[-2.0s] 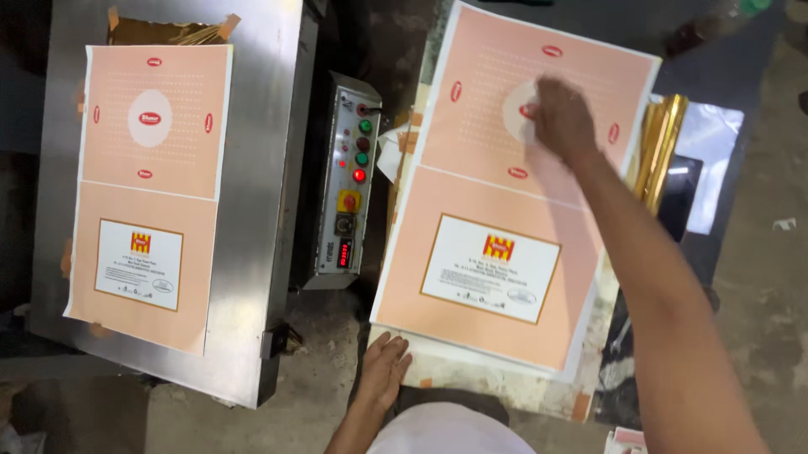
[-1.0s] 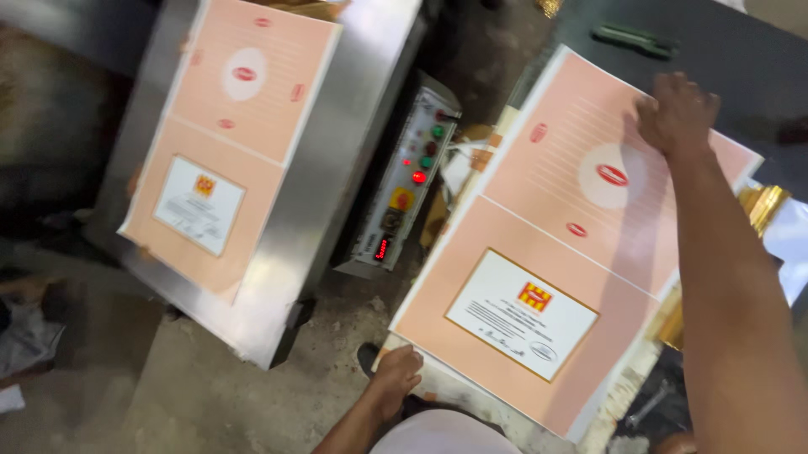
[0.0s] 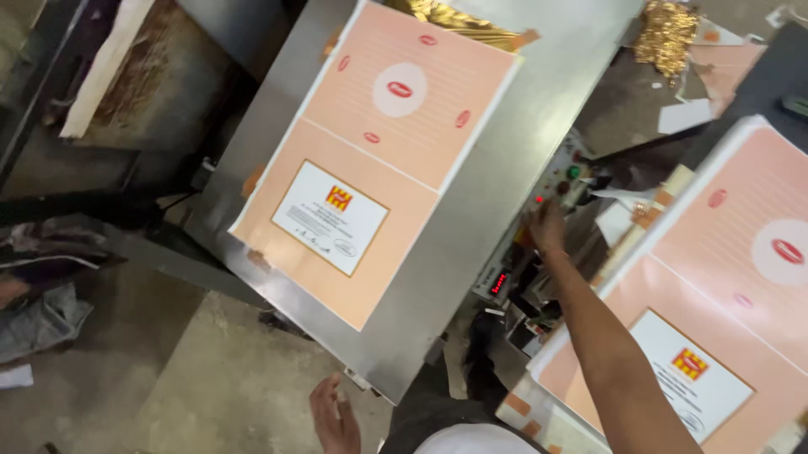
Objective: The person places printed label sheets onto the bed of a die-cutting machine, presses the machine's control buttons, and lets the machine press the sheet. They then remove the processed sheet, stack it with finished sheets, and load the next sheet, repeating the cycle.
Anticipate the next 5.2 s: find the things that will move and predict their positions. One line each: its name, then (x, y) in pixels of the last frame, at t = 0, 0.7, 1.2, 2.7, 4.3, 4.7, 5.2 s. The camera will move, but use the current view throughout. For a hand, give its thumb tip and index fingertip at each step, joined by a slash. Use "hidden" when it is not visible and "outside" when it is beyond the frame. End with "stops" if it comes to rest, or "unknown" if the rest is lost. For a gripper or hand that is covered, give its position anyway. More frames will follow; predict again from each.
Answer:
peach printed label sheet: (720, 309) (723, 312) (714, 303) (738, 296) hidden hidden hidden
left hand: (344, 391)/(337, 374) (562, 408)/(573, 368) (543, 387)/(543, 351) (549, 367)/(571, 348) (250, 314)/(250, 297) (546, 361)/(527, 317) (556, 346)/(560, 314)
right hand: (526, 195)/(541, 192) (596, 308)/(607, 267) (608, 297)/(612, 270) (702, 224)/(748, 195) (626, 341)/(619, 328) (600, 323)/(604, 326) (615, 305)/(613, 296)

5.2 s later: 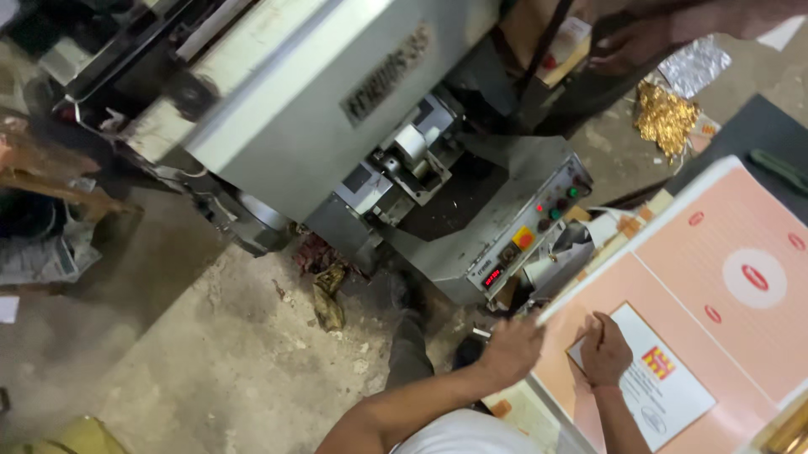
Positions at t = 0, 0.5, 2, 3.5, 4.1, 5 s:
peach printed label sheet: (701, 322) (589, 185) hidden (541, 13) hidden hidden
peach printed label sheet: hidden (684, 282) (684, 282) (449, 132) (380, 125) hidden
left hand: (534, 350)/(542, 319) (407, 225)/(412, 208) (362, 207)/(372, 191) (334, 189)/(338, 176) (264, 174)/(256, 165) (512, 353)/(507, 310)
right hand: (596, 320)/(595, 313) (571, 120)/(602, 81) (548, 375)/(571, 356) (433, 103)/(440, 78) (488, 113)/(498, 112) (579, 335)/(580, 336)

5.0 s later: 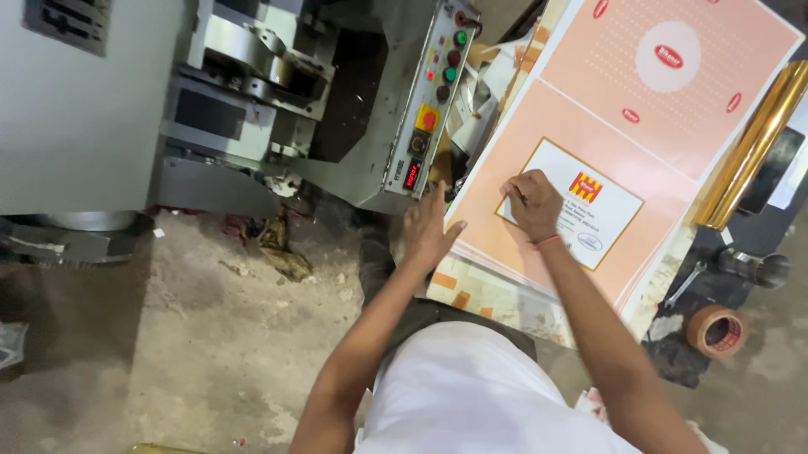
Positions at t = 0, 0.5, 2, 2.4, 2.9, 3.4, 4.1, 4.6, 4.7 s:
peach printed label sheet: (619, 132) (612, 125) (605, 128) (607, 124) (606, 122) (606, 128) (604, 123) (604, 122) (601, 128)
left hand: (453, 233)/(433, 194) (474, 209)/(464, 170) (280, 217)/(280, 196) (453, 231)/(429, 190) (446, 204)/(410, 163) (446, 225)/(439, 223) (454, 225)/(428, 183) (475, 217)/(491, 193) (461, 222)/(478, 200)
right hand: (509, 187)/(510, 188) (551, 127)/(552, 133) (501, 244)/(497, 235) (580, 280)/(584, 285) (483, 208)/(491, 209) (518, 215)/(515, 211) (501, 201)/(506, 202) (569, 143)/(572, 143) (599, 95)/(614, 75)

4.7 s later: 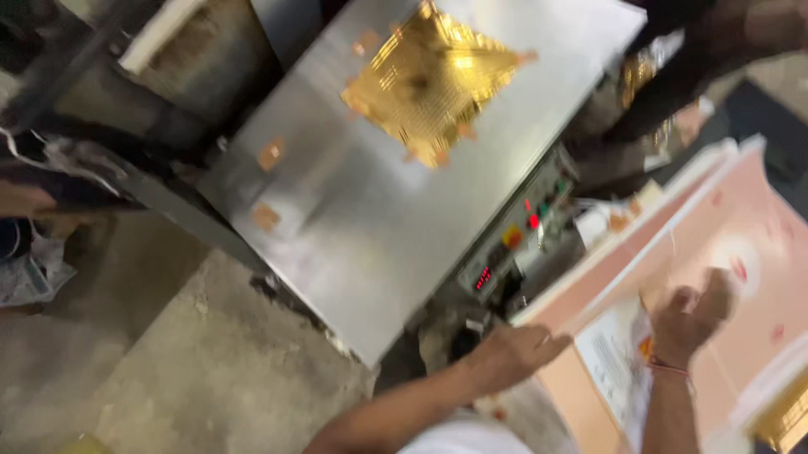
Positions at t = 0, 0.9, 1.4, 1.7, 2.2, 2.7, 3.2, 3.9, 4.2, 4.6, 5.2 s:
peach printed label sheet: (682, 315) (399, 152) (390, 151) (378, 140) stops
peach printed label sheet: hidden (695, 323) (695, 323) (695, 323) (695, 323) (695, 323) (695, 323) (695, 323) (694, 324) (692, 323) (604, 196)
left hand: (532, 350)/(555, 336) (272, 215)/(272, 203) (253, 204)/(247, 191) (258, 234)/(252, 225) (364, 350)/(375, 337) (376, 347)/(384, 336) (357, 317)/(364, 307) (490, 349)/(487, 313) (520, 345)/(506, 298) (528, 341)/(526, 307) (394, 274)/(405, 252)
right hand: (686, 286)/(703, 275) (385, 110)/(384, 81) (555, 207)/(562, 196) (604, 217)/(606, 234) (522, 194)/(549, 190) (515, 208)/(555, 194) (563, 252)/(566, 258) (567, 382)/(570, 380) (566, 351)/(568, 349) (579, 332)/(577, 324) (587, 119)/(635, 57)

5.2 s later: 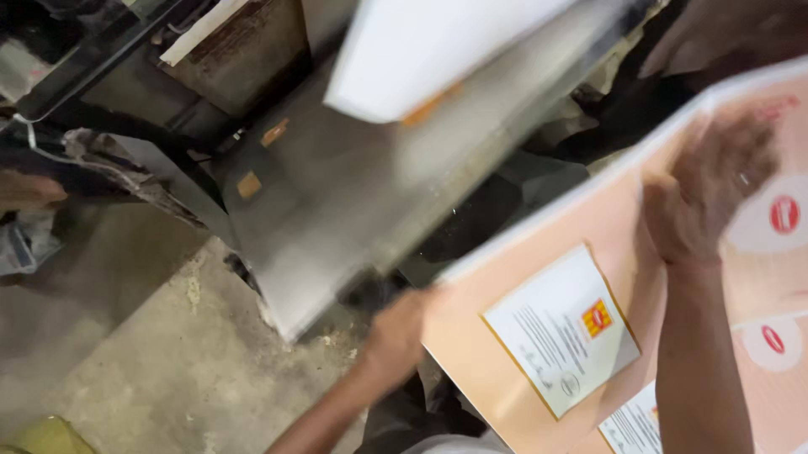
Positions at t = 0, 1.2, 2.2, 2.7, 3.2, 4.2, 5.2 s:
peach printed label sheet: (669, 265) (314, 116) (314, 116) (314, 116) (314, 116) hidden hidden
peach printed label sheet: (757, 378) (757, 378) (729, 411) (640, 258) (427, 156) hidden hidden
peach printed label sheet: hidden hidden hidden (720, 382) (720, 382) (720, 382) (702, 371)
left hand: (427, 308)/(442, 287) (190, 155)/(205, 149) (534, 377)/(557, 356) (406, 310)/(430, 290) (310, 210)/(315, 195) (179, 241)/(194, 213) (544, 393)/(575, 384)
right hand: (650, 175)/(709, 119) (620, 264)/(618, 269) (626, 354)/(629, 344) (654, 165)/(712, 118) (415, 109)/(430, 85) (618, 340)/(612, 336) (696, 325)/(711, 321)

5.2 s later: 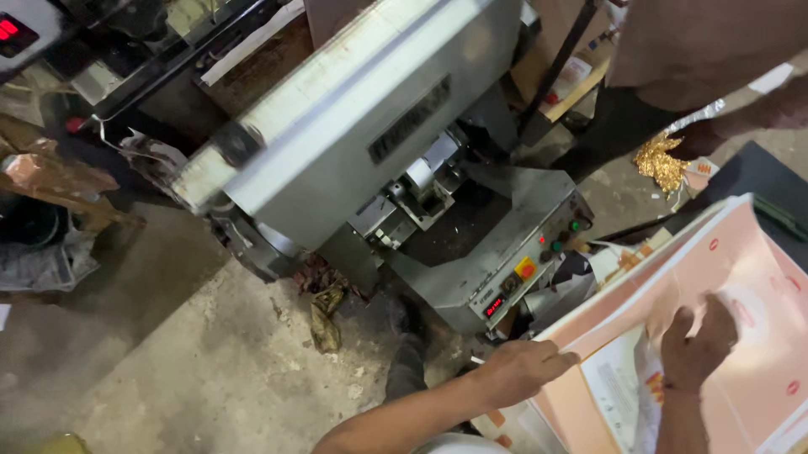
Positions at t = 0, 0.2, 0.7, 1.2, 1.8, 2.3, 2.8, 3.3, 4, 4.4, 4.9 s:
peach printed label sheet: (694, 347) (651, 278) (458, 184) (387, 163) hidden hidden (255, 119) (255, 119) hidden hidden hidden
peach printed label sheet: hidden (749, 369) (749, 369) (749, 369) (749, 369) (749, 369) (693, 349) (505, 197) (382, 159) hidden hidden
left hand: (537, 369)/(564, 356) (456, 308)/(470, 290) (330, 220)/(335, 208) (269, 198)/(265, 188) (317, 253)/(323, 240) (516, 386)/(517, 346) (510, 370)/(538, 356) (348, 215)/(354, 203) (261, 197)/(250, 180) (242, 213)/(239, 195) (513, 400)/(508, 348)
right hand: (684, 303)/(700, 301) (658, 202)/(706, 167) (434, 141)/(442, 121) (384, 107)/(391, 92) (592, 388)/(590, 382) (583, 362)/(586, 367) (682, 272)/(735, 250) (449, 134)/(461, 101) (503, 152)/(509, 153) (604, 353)/(603, 356) (582, 370)/(588, 374)

